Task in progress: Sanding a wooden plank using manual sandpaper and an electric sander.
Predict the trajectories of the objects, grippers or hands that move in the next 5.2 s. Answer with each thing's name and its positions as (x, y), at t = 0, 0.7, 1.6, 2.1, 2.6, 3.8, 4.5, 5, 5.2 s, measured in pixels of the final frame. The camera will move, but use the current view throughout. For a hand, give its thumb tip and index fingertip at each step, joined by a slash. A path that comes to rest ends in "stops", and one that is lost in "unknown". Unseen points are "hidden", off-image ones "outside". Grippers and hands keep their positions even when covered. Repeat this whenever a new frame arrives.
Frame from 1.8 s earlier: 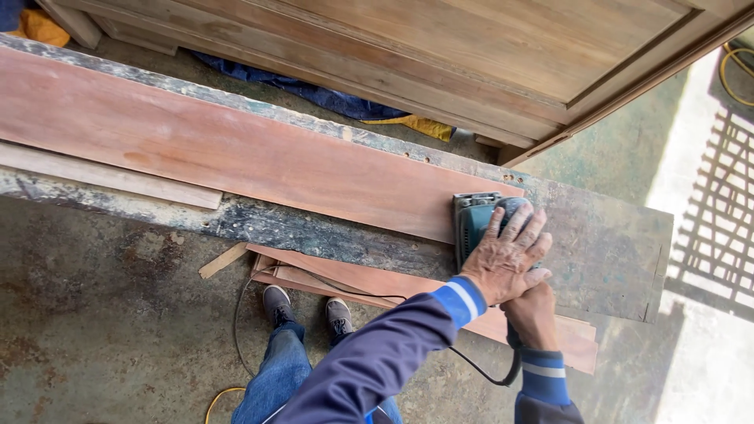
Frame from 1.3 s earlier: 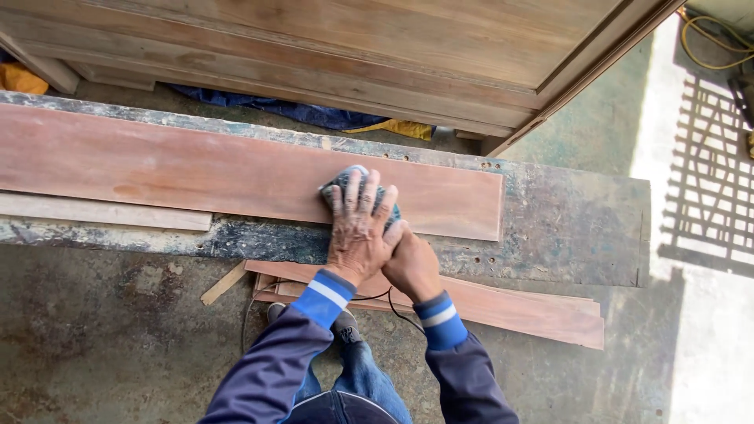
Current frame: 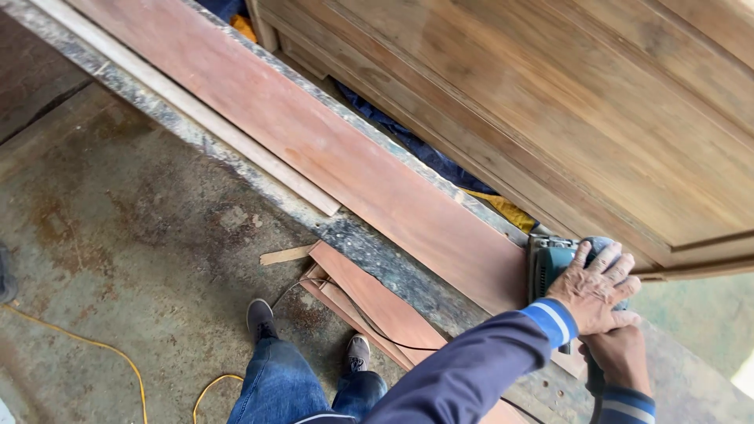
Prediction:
teal electric sander: (569, 280) (374, 173) (318, 147) (406, 205) (308, 153) (321, 154) (438, 259) (357, 185) (292, 136)
left hand: (634, 319)/(633, 278) (413, 189)/(414, 150) (351, 118)/(336, 116) (446, 195)/(440, 183) (342, 130)/(339, 126) (354, 139)/(344, 138) (483, 258)/(472, 249) (383, 157)/(375, 157) (307, 93)/(300, 101)
right hand: (580, 321)/(584, 329) (377, 203)/(394, 208) (310, 175)/(335, 169) (393, 246)/(411, 259) (299, 179)/(315, 189) (307, 179)/(330, 177) (423, 305)/(443, 306) (364, 231)/(386, 229) (308, 176)/(330, 173)

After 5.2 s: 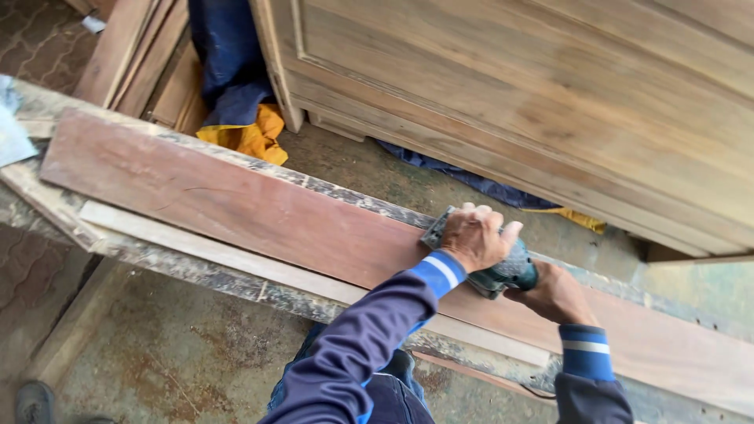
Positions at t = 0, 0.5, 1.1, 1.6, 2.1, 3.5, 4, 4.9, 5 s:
teal electric sander: (483, 259) (342, 222) (422, 241) (574, 304) (600, 319) (430, 281) (377, 274) (515, 338) (517, 340)
left hand: (519, 227)/(496, 229) (341, 179)/(329, 197) (432, 200)/(417, 209) (630, 283)/(603, 278) (661, 310)/(631, 298) (445, 259)/(430, 261) (378, 246)/(371, 257) (546, 346)/(528, 323) (550, 354)/(534, 328)
right hand: (508, 294)/(523, 282) (367, 247)/(374, 228) (436, 271)/(448, 254) (596, 350)/(606, 337) (627, 368)/(635, 355) (461, 322)/(474, 302) (403, 309)/(416, 286) (543, 382)/(553, 356) (547, 383)/(559, 361)

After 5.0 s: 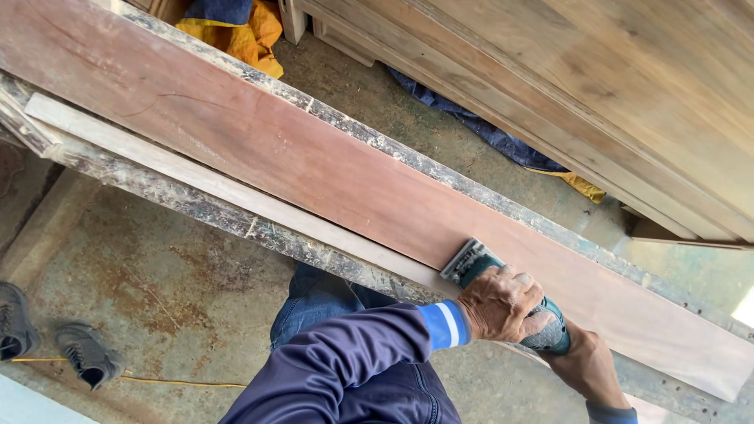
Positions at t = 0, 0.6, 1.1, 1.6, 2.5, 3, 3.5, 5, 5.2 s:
teal electric sander: (512, 303) (391, 247) (419, 237) (559, 301) (623, 299) (509, 245) (600, 285) (584, 309) (622, 313)
left hand: (550, 322)/(536, 294) (385, 238)/(384, 220) (410, 213)/(413, 202) (586, 290)/(578, 277) (671, 298)/(649, 281) (518, 224)/(514, 213) (631, 276)/(640, 248) (601, 321)/(618, 283) (568, 328)/(583, 292)
right hand: (532, 344)/(547, 325) (421, 281)/(418, 252) (438, 268)/(433, 249) (554, 332)/(567, 320) (627, 334)/(638, 315) (529, 267)/(526, 254) (597, 318)/(610, 309) (580, 343)/(600, 329) (619, 357)/(633, 357)

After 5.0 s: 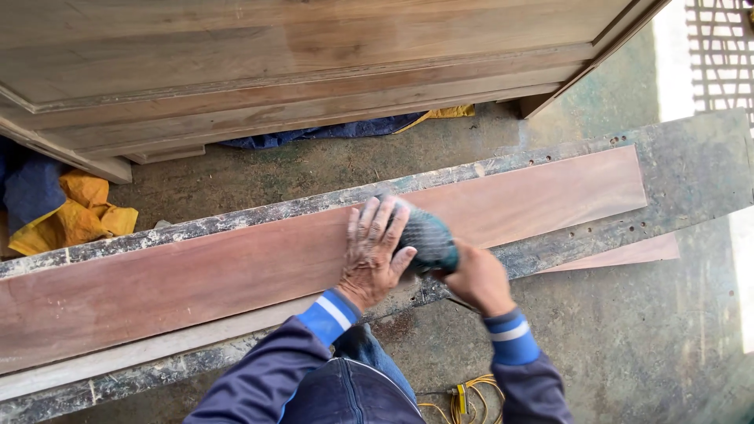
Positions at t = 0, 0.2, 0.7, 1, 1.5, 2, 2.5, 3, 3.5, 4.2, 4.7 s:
teal electric sander: (421, 240) (467, 219) (564, 209) (504, 199) (328, 212) (97, 274) (65, 300) (162, 271) outside outside outside
left hand: (413, 250)/(402, 209) (405, 270)/(395, 231) (370, 304)/(364, 279) (380, 310)/(375, 281) (294, 248)/(265, 212) (69, 237)/(69, 242) (14, 264)/(33, 273) (121, 244)/(133, 239) outside outside outside
right hand: (431, 273)/(445, 248) (483, 259)/(499, 250) (565, 250)/(581, 254) (522, 242)/(538, 241) (354, 249)/(367, 238) (132, 299)/(156, 270) (115, 325)/(139, 298) (213, 298)/(235, 279) outside outside (21, 320)/(38, 290)

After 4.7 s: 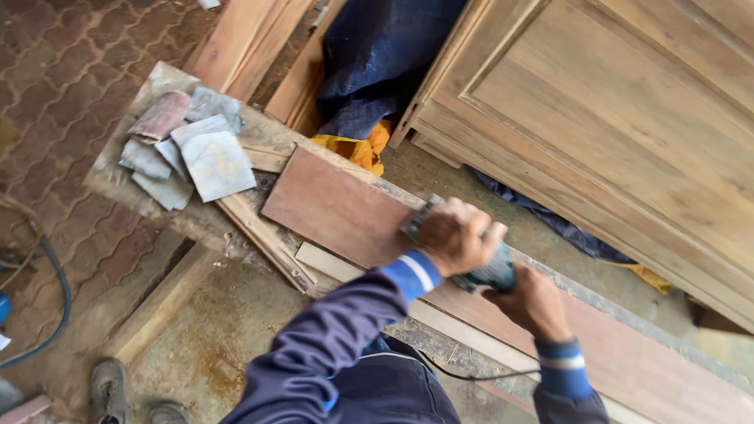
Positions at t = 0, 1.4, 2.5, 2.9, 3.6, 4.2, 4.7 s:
teal electric sander: (464, 252) (391, 260) (429, 291) (321, 229) (304, 231) (309, 238) (296, 173)
left hand: (501, 222)/(479, 231) (392, 231)/(382, 238) (452, 278)/(435, 278) (310, 192)/(308, 200) (289, 195)/(287, 207) (299, 201)/(299, 212) (286, 125)/(277, 144)
right hand: (485, 293)/(503, 279) (408, 289)/(418, 265) (448, 329)/(469, 315) (342, 258)/(362, 235) (326, 261)/(341, 234) (330, 267)/(346, 241) (319, 202)/(336, 177)

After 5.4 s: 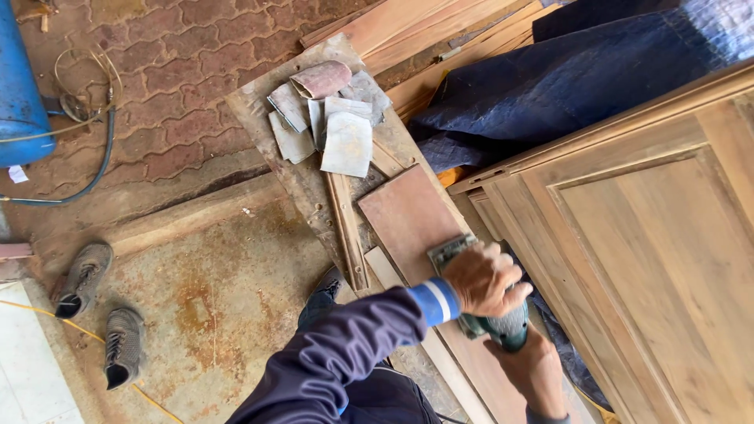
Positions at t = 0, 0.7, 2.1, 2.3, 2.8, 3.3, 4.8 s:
teal electric sander: (483, 300) (469, 221) (494, 330) (490, 317) (436, 224) (401, 212) (436, 280)
left hand: (529, 289)/(505, 281) (506, 186)/(481, 193) (539, 327)/(519, 318) (533, 308)/(510, 305) (463, 193)/(441, 200) (416, 175)/(403, 180) (464, 262)/(446, 266)
right hand: (489, 343)/(508, 334) (472, 256)/(493, 248) (498, 373)/(518, 367) (492, 358)/(513, 352) (437, 259)/(460, 249) (408, 248)/(426, 226) (444, 318)/(466, 303)

